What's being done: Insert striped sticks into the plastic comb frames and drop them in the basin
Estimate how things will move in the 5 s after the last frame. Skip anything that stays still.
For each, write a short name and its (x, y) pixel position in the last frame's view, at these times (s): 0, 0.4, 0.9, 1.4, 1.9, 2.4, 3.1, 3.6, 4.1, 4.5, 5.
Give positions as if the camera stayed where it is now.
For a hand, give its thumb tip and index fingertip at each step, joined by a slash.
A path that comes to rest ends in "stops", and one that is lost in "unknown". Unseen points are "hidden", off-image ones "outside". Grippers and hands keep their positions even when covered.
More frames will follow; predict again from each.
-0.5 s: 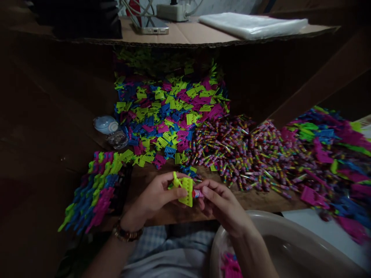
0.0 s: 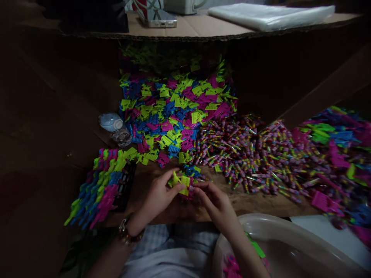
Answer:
yellow-green comb frame: (181, 184) (186, 177) (186, 177) hidden hidden hidden hidden hidden hidden hidden hidden
pink comb frame: (163, 160) (163, 161) (163, 161) (179, 185) (179, 193) (181, 199) (185, 198) (208, 195) hidden hidden hidden
striped stick: hidden hidden hidden (198, 188) (196, 197) (195, 205) (193, 205) hidden hidden hidden hidden
bunch of comb frames with sticks: (190, 175) (190, 175) (190, 175) (190, 175) (190, 175) (190, 175) (190, 175) (205, 198) (270, 266) outside outside
yellow-green comb frame with stick: hidden hidden hidden hidden hidden hidden hidden hidden (206, 186) (201, 195) (200, 214)
pink comb frame with stick: hidden hidden hidden hidden hidden hidden hidden hidden hidden (212, 218) (230, 203)
left hand: (180, 179)/(178, 168) (166, 161)/(166, 152) (168, 164)/(163, 155) (182, 184)/(182, 173) (184, 193)/(185, 184) (183, 200)/(189, 194) (184, 201)/(189, 187) (199, 213)/(206, 198) (256, 268)/(256, 225) (205, 203)/(210, 191) (209, 218)/(207, 199)
right hand: (196, 187)/(193, 187) (208, 174)/(208, 171) (208, 160)/(206, 159) (194, 187)/(191, 185) (195, 199)/(195, 195) (197, 207)/(196, 206) (197, 209)/(192, 204) (217, 200)/(213, 200) unknown

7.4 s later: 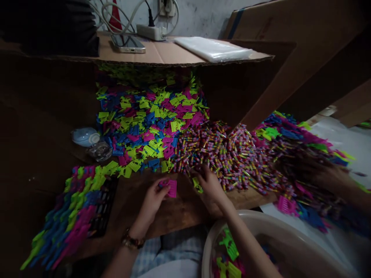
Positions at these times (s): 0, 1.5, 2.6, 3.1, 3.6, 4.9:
pink comb frame: (169, 188) (156, 193) (154, 194) (158, 197) (162, 203) (167, 205)
handful of striped sticks: hidden (183, 162) (189, 175) (183, 202) (184, 209) (191, 206)
left hand: (171, 185)/(169, 179) (157, 190)/(156, 185) (156, 191)/(155, 185) (161, 198)/(158, 187) (166, 207)/(166, 198) (172, 208)/(170, 196)
right hand: (198, 174)/(196, 168) (182, 161)/(181, 157) (180, 174)/(181, 169) (171, 207)/(175, 205) (175, 211)/(177, 213) (181, 212)/(184, 211)

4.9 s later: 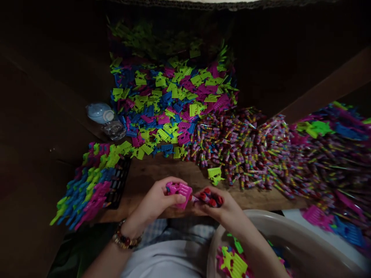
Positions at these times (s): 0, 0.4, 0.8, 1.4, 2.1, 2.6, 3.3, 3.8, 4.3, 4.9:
pink comb frame: (181, 194) (182, 191) (183, 197) (179, 195) (178, 195) (176, 209) (182, 218) (185, 210) (179, 207) (171, 188)
handful of striped sticks: (208, 199) (208, 208) (204, 216) (202, 204) (195, 201) (200, 213) (224, 226) (228, 221) (214, 211) (198, 191)
left hand: (187, 198)/(185, 185) (188, 197)/(189, 185) (190, 203)/(194, 195) (186, 203)/(187, 193) (187, 198)/(183, 190) (182, 211)/(183, 203) (188, 223)/(188, 201) (194, 218)/(189, 198) (185, 209)/(182, 194) (177, 186)/(173, 178)
right hand: (196, 203)/(198, 203) (200, 205)/(196, 204) (203, 215)/(197, 213) (191, 209)/(199, 211) (188, 204)/(194, 207) (187, 217)/(189, 214) (200, 231)/(199, 225) (211, 214)/(211, 205) (200, 207)/(196, 202) (186, 193)/(192, 184)

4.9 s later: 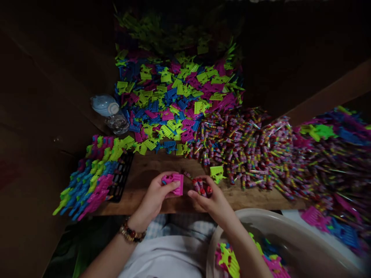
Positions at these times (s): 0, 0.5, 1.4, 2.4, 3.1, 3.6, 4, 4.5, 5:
pink comb frame: (174, 184) (175, 186) (177, 188) (178, 194) (180, 196) (182, 192) stops
handful of striped sticks: (202, 188) (206, 197) (204, 195) (209, 199) (215, 221) (201, 194) (207, 195) (214, 188) (216, 191)
yellow-green comb frame: (180, 149) (180, 149) (180, 149) (180, 149) (180, 149) (180, 149) (183, 146) (186, 174) (186, 180)
left hand: (181, 181)/(177, 174) (182, 186)/(180, 177) (183, 187)/(181, 180) (184, 192)/(183, 184) (188, 202)/(189, 192) (176, 167)/(175, 157) (182, 150)/(186, 144) (191, 173)/(187, 165) (194, 179)/(189, 171)
right hand: (190, 189)/(195, 181) (191, 199)/(194, 199) (192, 195)/(195, 198) (198, 200)/(202, 204) (202, 214)/(201, 216) (191, 193)/(192, 197) (201, 191)/(200, 181) (199, 185)/(196, 179) (206, 190)/(202, 192)

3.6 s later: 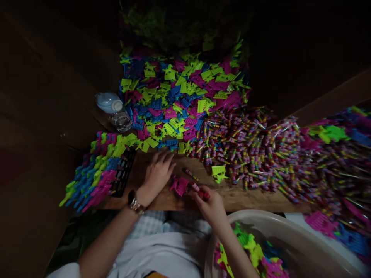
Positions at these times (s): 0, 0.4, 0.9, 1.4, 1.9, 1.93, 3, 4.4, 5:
handful of striped sticks: (201, 192) (207, 194) (214, 187) (216, 190) (211, 190) (211, 191) (246, 189) (202, 193) (206, 193)
yellow-green comb frame: (182, 148) (185, 144) (186, 172) (186, 178) (186, 180) (186, 180) (176, 173) (176, 173) hidden
yellow-green comb frame: (219, 173) (219, 173) (219, 173) (219, 173) (219, 173) (219, 173) (219, 177) (178, 184) (180, 184)
left hand: (177, 165)/(177, 155) (184, 148)/(188, 143) (191, 172)/(187, 163) (195, 177)/(190, 169) (194, 179)/(188, 171) (193, 178)/(187, 170) (215, 176)/(220, 167) (186, 189)/(187, 183) (187, 189)/(193, 179)
right hand: (192, 191)/(192, 195) (202, 189)/(201, 180) (200, 183)/(197, 177) (206, 189)/(202, 190) (200, 189)/(198, 190) (199, 188)/(197, 190) (235, 190)/(228, 180) (189, 191)/(189, 192) (193, 190)/(191, 189)

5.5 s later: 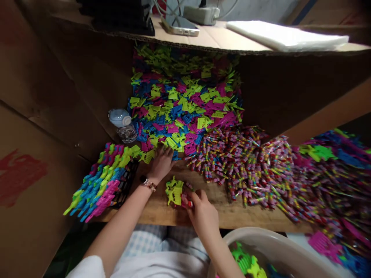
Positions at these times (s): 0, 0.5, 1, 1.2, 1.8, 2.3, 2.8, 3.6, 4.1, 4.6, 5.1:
blue comb frame: hidden hidden (200, 179) (200, 186) (204, 188) (180, 185) (183, 188) (183, 188) (183, 188) hidden hidden
striped stick: hidden hidden hidden (205, 188) (206, 197) (187, 193) (192, 193) (192, 193) hidden hidden hidden
yellow-green comb frame: hidden hidden hidden hidden hidden hidden (161, 156) (174, 165) (180, 178) (176, 184) (177, 186)
striped stick: hidden hidden hidden hidden hidden hidden hidden (196, 175) (199, 187) (187, 191) (186, 192)

